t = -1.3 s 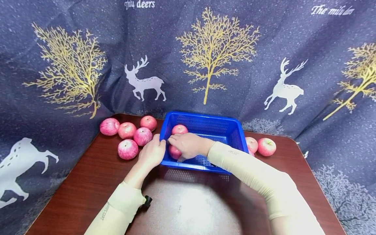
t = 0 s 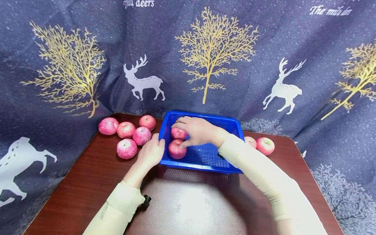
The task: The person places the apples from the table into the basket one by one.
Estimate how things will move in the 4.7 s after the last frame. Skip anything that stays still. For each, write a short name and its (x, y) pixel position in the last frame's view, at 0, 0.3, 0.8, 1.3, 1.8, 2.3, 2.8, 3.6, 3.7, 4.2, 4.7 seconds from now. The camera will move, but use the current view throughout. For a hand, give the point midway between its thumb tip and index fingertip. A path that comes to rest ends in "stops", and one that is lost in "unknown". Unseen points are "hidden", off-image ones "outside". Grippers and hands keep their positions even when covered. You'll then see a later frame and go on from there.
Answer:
right hand: (175, 138) (180, 132) (193, 126) (208, 123) (222, 124) (236, 128) (246, 133) (263, 134) (265, 135) (264, 140) (263, 142)

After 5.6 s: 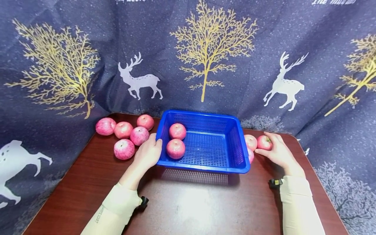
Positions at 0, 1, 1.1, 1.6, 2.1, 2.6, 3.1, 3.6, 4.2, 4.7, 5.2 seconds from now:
red apple with yellow-green top: (264, 144) (265, 144) (265, 144) (265, 145) (266, 146) (268, 145) (269, 144) (271, 141) (272, 139) stops
right hand: (260, 142) (260, 144) (260, 144) (261, 144) (262, 144) (264, 143) (265, 142) (267, 139) (268, 137) stops

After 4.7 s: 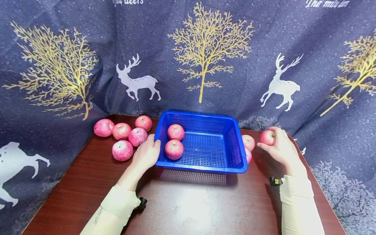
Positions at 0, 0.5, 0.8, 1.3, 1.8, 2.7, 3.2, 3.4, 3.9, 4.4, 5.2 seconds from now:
red apple with yellow-green top: (267, 138) (267, 138) (267, 137) (265, 136) (262, 134) (256, 126) (248, 120) (244, 119) (233, 117) (222, 116) (208, 116)
right hand: (265, 136) (264, 136) (264, 135) (262, 134) (258, 132) (253, 124) (244, 117) (239, 117) (228, 116) (217, 116) (202, 117)

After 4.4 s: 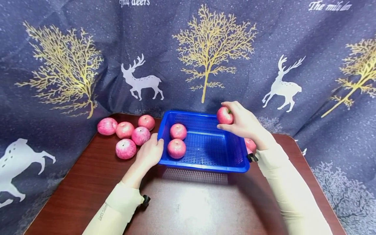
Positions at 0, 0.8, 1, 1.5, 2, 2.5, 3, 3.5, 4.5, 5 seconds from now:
red apple with yellow-green top: (225, 116) (211, 116) (207, 117) (202, 121) (196, 125) (193, 128) (193, 131) (193, 133) stops
right hand: (220, 116) (205, 117) (201, 118) (196, 122) (191, 126) (188, 130) (189, 133) (190, 135) stops

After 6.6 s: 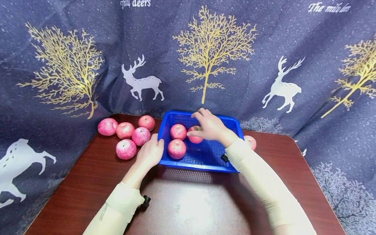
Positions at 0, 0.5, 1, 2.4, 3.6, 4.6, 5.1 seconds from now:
right hand: (190, 127) (201, 121) (206, 119) (231, 117) (251, 130) (247, 137) (245, 138)

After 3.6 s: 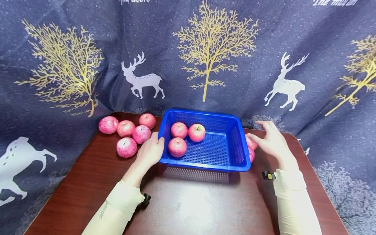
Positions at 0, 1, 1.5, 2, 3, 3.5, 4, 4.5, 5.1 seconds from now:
pale pink-red apple: (251, 142) (251, 142) (251, 139) (250, 140) (252, 141) (253, 141) (256, 140) (258, 138) (258, 134)
right hand: (252, 129) (248, 135) (247, 136) (245, 137) (248, 137) (250, 138) (252, 136) (254, 134) (255, 129)

